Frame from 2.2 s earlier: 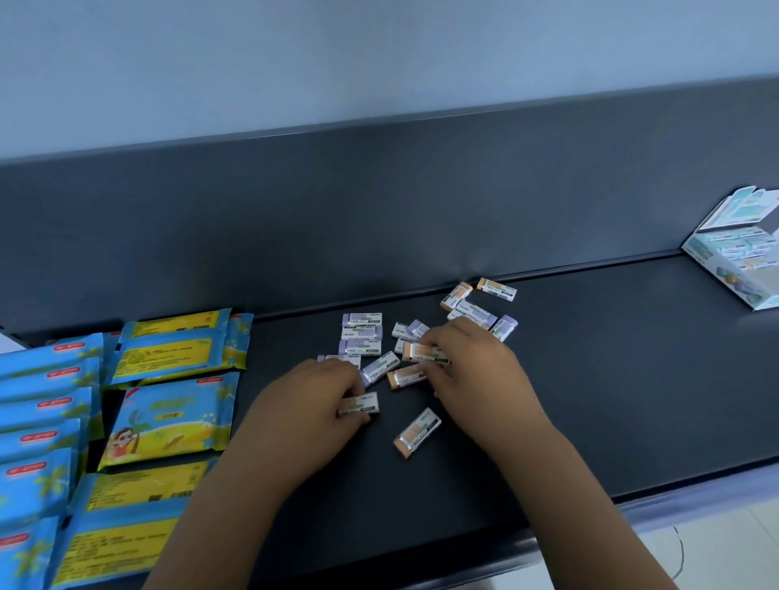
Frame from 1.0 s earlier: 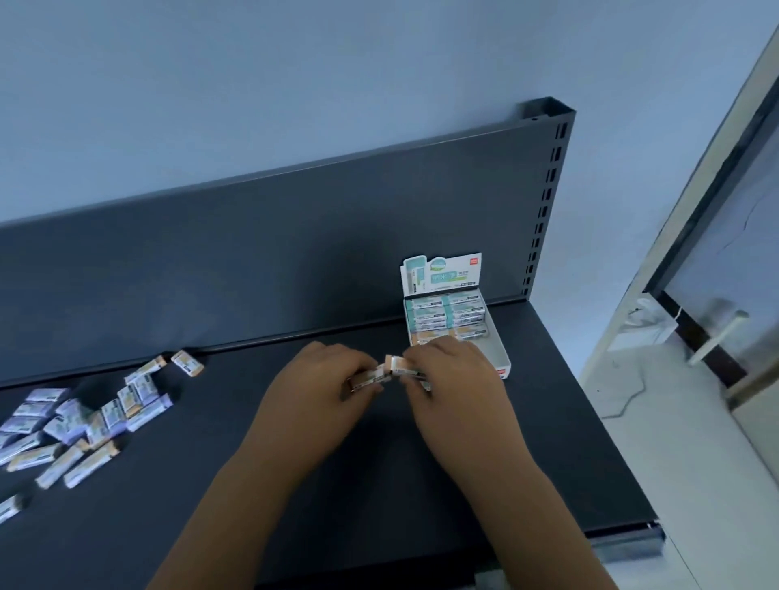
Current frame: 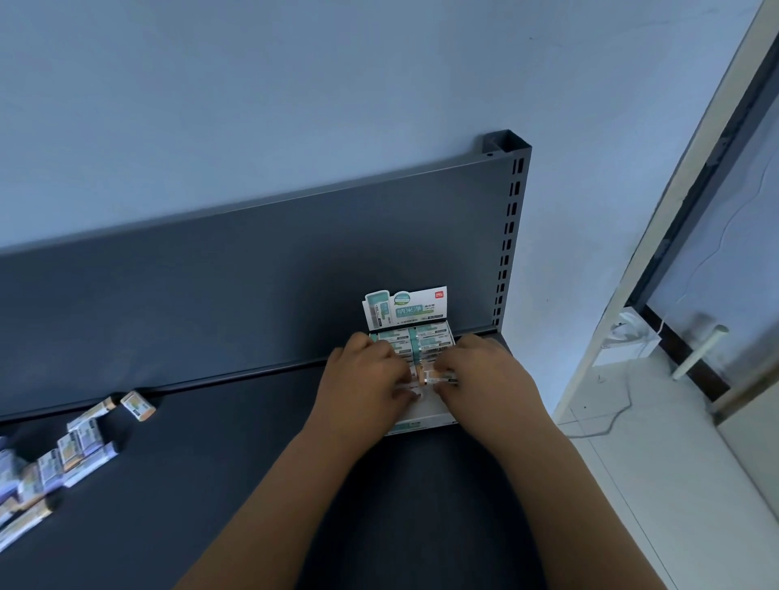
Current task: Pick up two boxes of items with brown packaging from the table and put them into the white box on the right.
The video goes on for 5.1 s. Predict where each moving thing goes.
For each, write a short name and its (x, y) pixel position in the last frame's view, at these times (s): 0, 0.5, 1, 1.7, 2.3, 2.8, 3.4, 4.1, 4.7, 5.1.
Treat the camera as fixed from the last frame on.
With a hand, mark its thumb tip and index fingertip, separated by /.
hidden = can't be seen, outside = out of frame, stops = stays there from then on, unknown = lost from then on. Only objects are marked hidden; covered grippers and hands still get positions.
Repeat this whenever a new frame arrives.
small brown-and-white eraser box: (410, 384) (409, 380) (410, 382) (414, 382) (397, 393) stops
left hand: (413, 396)/(401, 384) (396, 391)/(403, 386) (391, 391)/(418, 385) (405, 388)/(427, 380) (338, 404)/(346, 381) (119, 470)/(141, 446) outside outside outside outside
right hand: (440, 373)/(436, 362) (447, 371)/(435, 362) (448, 376)/(428, 361) (448, 379)/(434, 377) (366, 376)/(377, 351) (140, 454)/(178, 405) outside outside outside outside

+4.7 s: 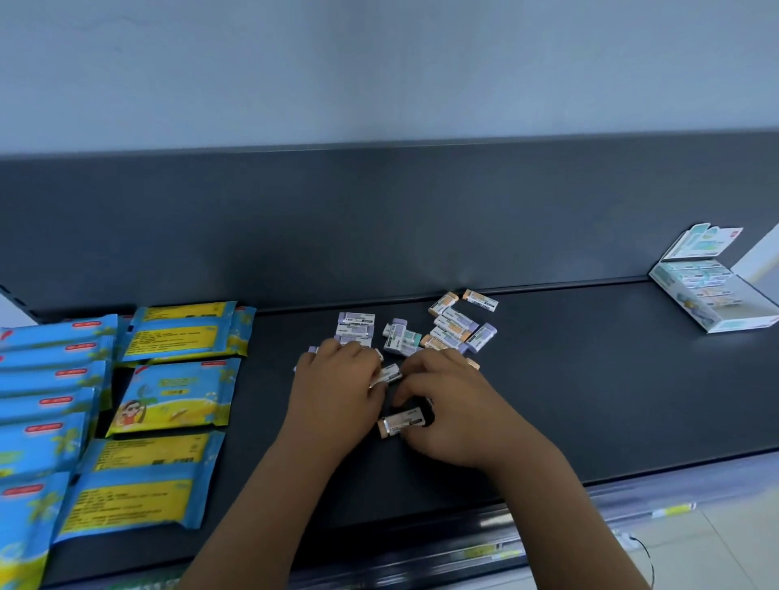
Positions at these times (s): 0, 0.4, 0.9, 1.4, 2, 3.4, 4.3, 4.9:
small brown-and-white eraser box: (386, 375) (380, 370) (393, 371) (466, 352) (559, 342) (707, 293) (699, 291) (696, 289)
small brown-and-white eraser box: (400, 422) (412, 395) (442, 374) (518, 353) (608, 339) (726, 290) (712, 291) (707, 291)
left hand: (376, 390)/(370, 383) (378, 383)/(377, 367) (387, 379)/(391, 358) (474, 361)/(474, 342) (572, 352)/(571, 332) (723, 298)/(719, 281) (704, 296)/(706, 291) (696, 292)/(700, 292)
right hand: (407, 426)/(394, 405) (420, 398)/(411, 387) (450, 388)/(445, 368) (540, 370)/(532, 351) (639, 348)/(628, 332) (760, 297)/(754, 280) (744, 292)/(732, 281) (739, 289)/(730, 282)

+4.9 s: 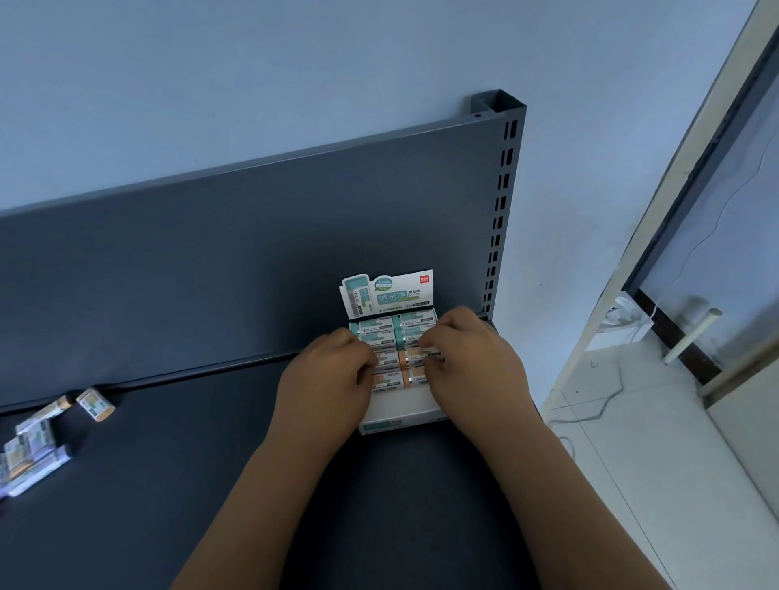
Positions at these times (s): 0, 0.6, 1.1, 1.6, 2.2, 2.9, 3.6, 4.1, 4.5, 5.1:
left hand: (368, 368)/(371, 368) (370, 362)/(374, 355) (291, 402)/(285, 380) (114, 509)/(115, 474) (94, 555)/(111, 510) outside outside outside outside outside
right hand: (434, 357)/(427, 346) (416, 345)/(419, 331) (283, 405)/(304, 360) (87, 537)/(122, 463) (123, 561)/(143, 482) outside/(6, 471) outside outside outside outside

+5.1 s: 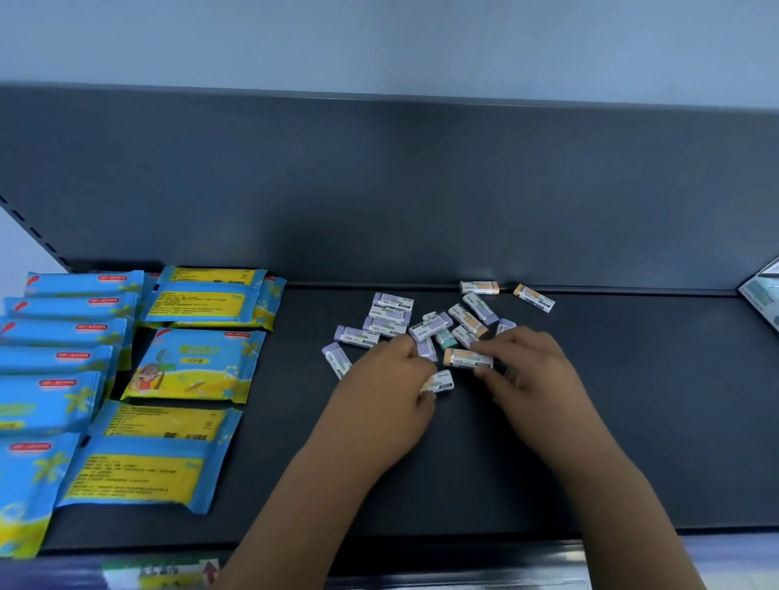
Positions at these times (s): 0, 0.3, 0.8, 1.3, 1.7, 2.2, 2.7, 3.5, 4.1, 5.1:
small brown-and-white eraser box: (436, 382) (428, 368) (480, 331) (710, 333) outside outside outside outside outside outside
small brown-and-white eraser box: (467, 359) (479, 353) (537, 330) (747, 341) outside outside outside outside outside outside
left hand: (432, 384)/(431, 375) (420, 376)/(422, 371) (475, 341)/(484, 320) (726, 346)/(738, 321) outside outside outside outside outside outside
right hand: (482, 372)/(473, 346) (494, 367)/(482, 343) (564, 343)/(554, 315) outside outside outside outside outside outside outside

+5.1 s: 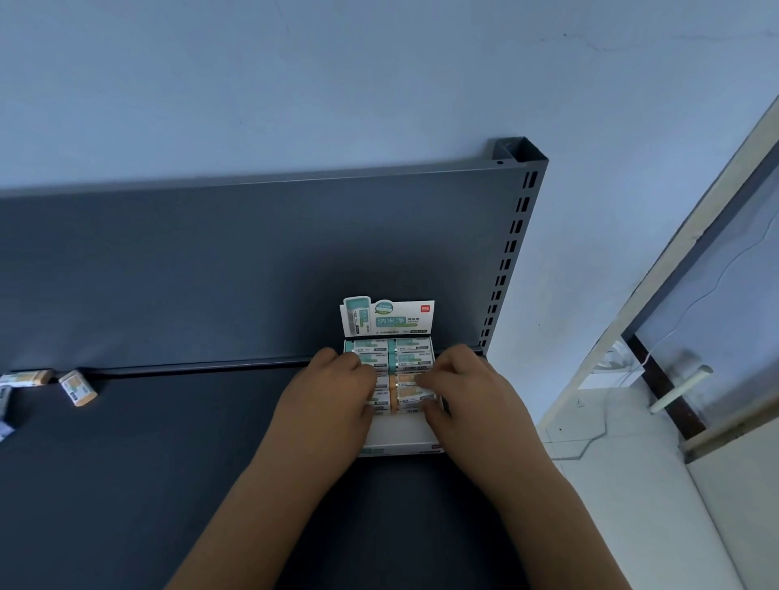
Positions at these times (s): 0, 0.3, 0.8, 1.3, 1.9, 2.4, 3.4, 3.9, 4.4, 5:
left hand: (359, 417)/(360, 407) (358, 414)/(360, 407) (374, 405)/(367, 400) (305, 415)/(296, 387) (143, 483)/(140, 445) (167, 484)/(168, 440) outside outside outside outside
right hand: (427, 402)/(416, 383) (430, 408)/(424, 397) (390, 394)/(393, 357) (299, 424)/(315, 367) (116, 490)/(171, 402) (185, 482)/(226, 403) outside outside outside outside

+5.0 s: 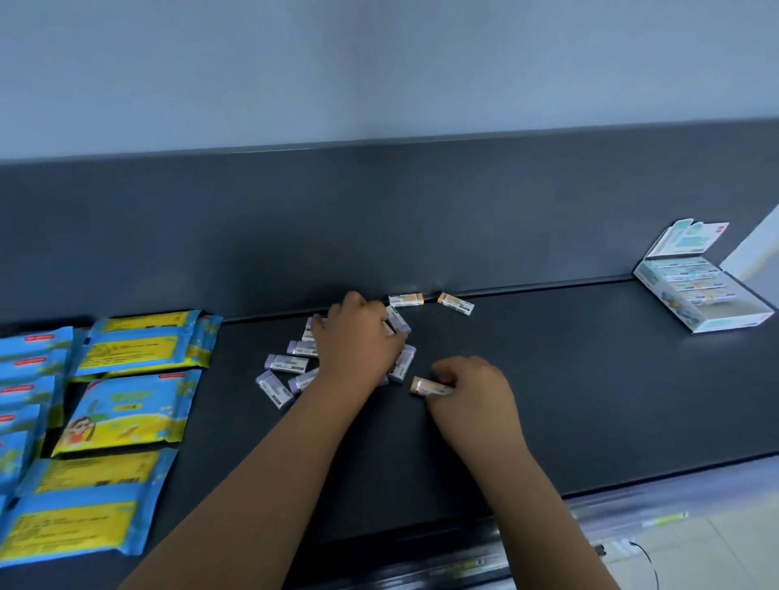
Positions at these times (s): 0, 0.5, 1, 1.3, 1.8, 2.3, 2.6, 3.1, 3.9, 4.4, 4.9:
small brown-and-white eraser box: (386, 328) (387, 322) (382, 293) (389, 346) (407, 363) (528, 350) (554, 378) (649, 358) (686, 301) (678, 290) (667, 289)
small brown-and-white eraser box: (431, 388) (437, 379) (442, 386) (441, 383) (457, 366) (587, 352) (623, 354) (665, 363) (745, 324) (732, 297) (716, 286)
left hand: (405, 331)/(385, 325) (385, 334)/(376, 318) (385, 302)/(384, 286) (383, 356)/(398, 337) (402, 374)/(418, 350) (541, 365)/(546, 338) (572, 394)/(577, 369) (664, 368)/(680, 351) (708, 307)/(716, 286) (699, 298)/(705, 279) (682, 295)/(685, 281)
right hand: (443, 394)/(432, 387) (447, 382)/(437, 385) (450, 394)/(453, 362) (451, 393)/(441, 374) (469, 380)/(459, 357) (614, 364)/(601, 341) (653, 364)/(637, 345) (703, 377)/(685, 351) outside/(771, 307) (764, 302)/(752, 282) (759, 292)/(740, 281)

